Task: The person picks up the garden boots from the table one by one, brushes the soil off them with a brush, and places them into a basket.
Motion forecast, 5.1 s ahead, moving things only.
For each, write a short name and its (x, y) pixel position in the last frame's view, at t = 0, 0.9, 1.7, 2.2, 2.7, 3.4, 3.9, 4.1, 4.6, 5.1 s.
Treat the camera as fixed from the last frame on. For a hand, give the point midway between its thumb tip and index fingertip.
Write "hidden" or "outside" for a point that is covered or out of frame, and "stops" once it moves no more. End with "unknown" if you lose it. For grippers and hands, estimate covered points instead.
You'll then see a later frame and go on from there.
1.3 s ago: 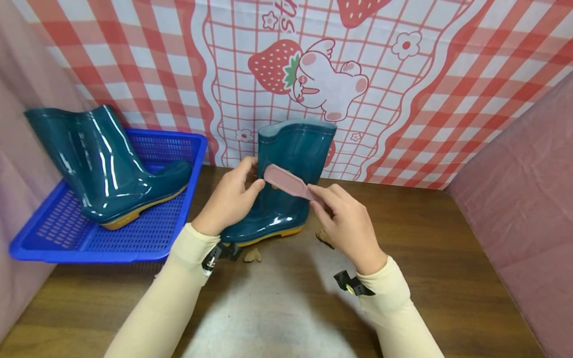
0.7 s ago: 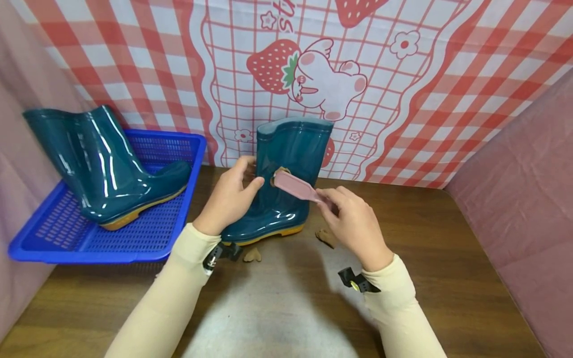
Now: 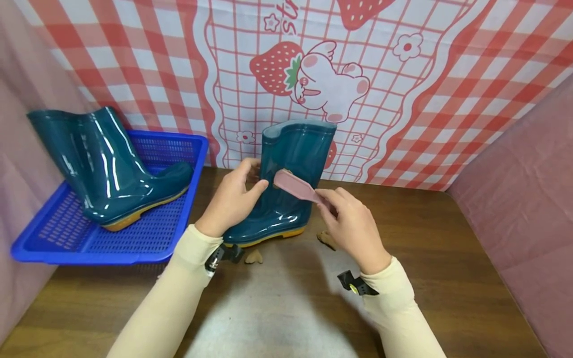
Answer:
pink cleaning brush: (302, 189) (302, 192) (310, 187) (308, 190) (304, 184) (313, 183) (304, 191) (309, 193) (307, 192) (312, 185)
right hand: (320, 200) (320, 203) (331, 199) (326, 201) (326, 195) (333, 196) (323, 202) (328, 202) (325, 202) (330, 198)

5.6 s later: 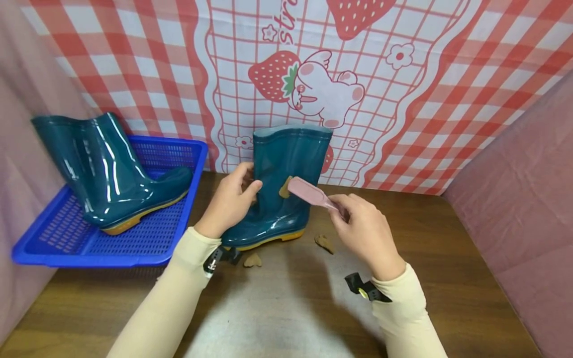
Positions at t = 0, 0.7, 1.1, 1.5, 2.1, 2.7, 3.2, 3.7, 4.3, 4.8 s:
dark teal rubber boot with yellow sole: (282, 188) (283, 188) (283, 188) (283, 187) (283, 188) (282, 187) (284, 186) (289, 176) (284, 181) (283, 171)
pink cleaning brush: (315, 196) (314, 202) (319, 205) (311, 194) (306, 195) (344, 165) (360, 172) (350, 185) (341, 192) (336, 193)
left hand: (267, 174) (268, 175) (269, 175) (268, 175) (268, 175) (266, 172) (263, 169) (266, 156) (259, 162) (287, 181)
right hand: (331, 204) (334, 213) (340, 216) (330, 209) (323, 206) (360, 191) (374, 192) (364, 201) (354, 205) (351, 207)

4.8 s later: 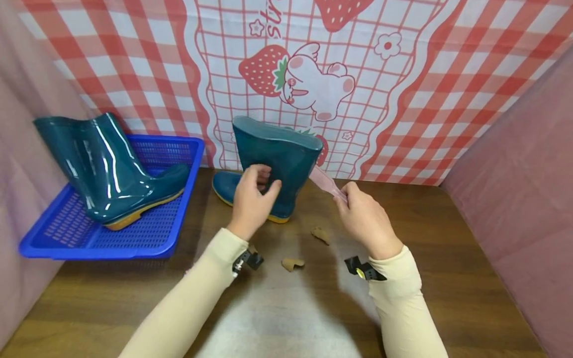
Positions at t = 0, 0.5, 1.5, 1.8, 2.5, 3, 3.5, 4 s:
dark teal rubber boot with yellow sole: (276, 165) (268, 161) (272, 169) (271, 169) stops
pink cleaning brush: (328, 185) (328, 182) (320, 172) (317, 176) (314, 176) (291, 178) (287, 183) (298, 185)
left hand: (280, 174) (302, 175) (246, 166) (253, 175) (244, 164) (246, 165) stops
right hand: (343, 198) (346, 198) (339, 189) (335, 192) (332, 191) (315, 193) (309, 196) (316, 195)

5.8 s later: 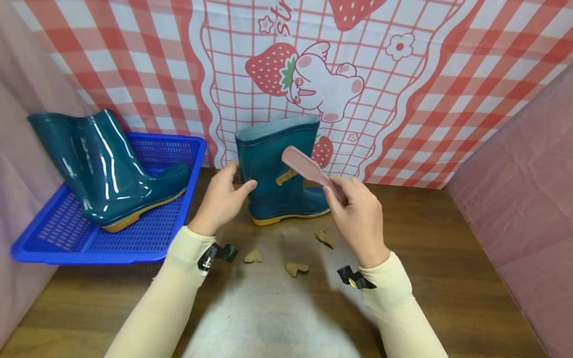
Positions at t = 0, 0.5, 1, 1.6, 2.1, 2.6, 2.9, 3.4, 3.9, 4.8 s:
pink cleaning brush: (310, 170) (312, 187) (308, 179) (297, 185) (306, 188) (303, 188) (316, 187) (303, 188) (308, 189) (296, 191)
right hand: (329, 187) (332, 197) (326, 192) (318, 196) (323, 199) (322, 195) (332, 195) (322, 196) (328, 198) (320, 197)

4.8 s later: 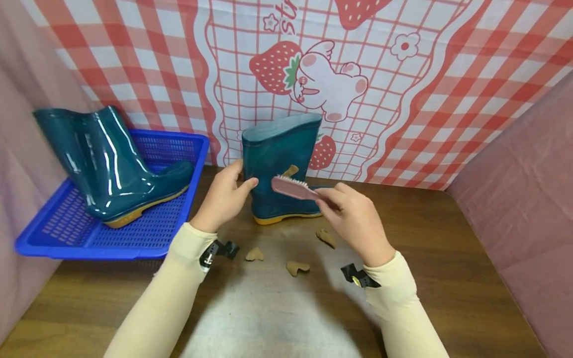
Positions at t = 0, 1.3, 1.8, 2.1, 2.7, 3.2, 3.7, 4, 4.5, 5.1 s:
dark teal rubber boot with yellow sole: (278, 170) (280, 171) (279, 171) (280, 171) (282, 173) (281, 172) (251, 145) (169, 110) (126, 140) (95, 166)
pink cleaning brush: (299, 190) (320, 197) (333, 208) (345, 194) (331, 174) (348, 171) (344, 173) (343, 174) (337, 176) (338, 177)
left hand: (262, 174) (262, 171) (262, 172) (262, 172) (263, 172) (263, 173) (224, 139) (147, 107) (91, 122) (48, 144)
right hand: (323, 196) (336, 207) (351, 217) (359, 208) (348, 198) (364, 200) (363, 200) (361, 201) (355, 202) (355, 201)

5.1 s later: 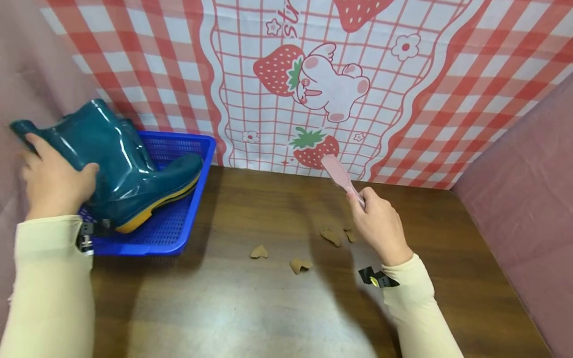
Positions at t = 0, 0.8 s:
dark teal rubber boot with yellow sole: (107, 167) (108, 187)
left hand: (65, 146) (88, 170)

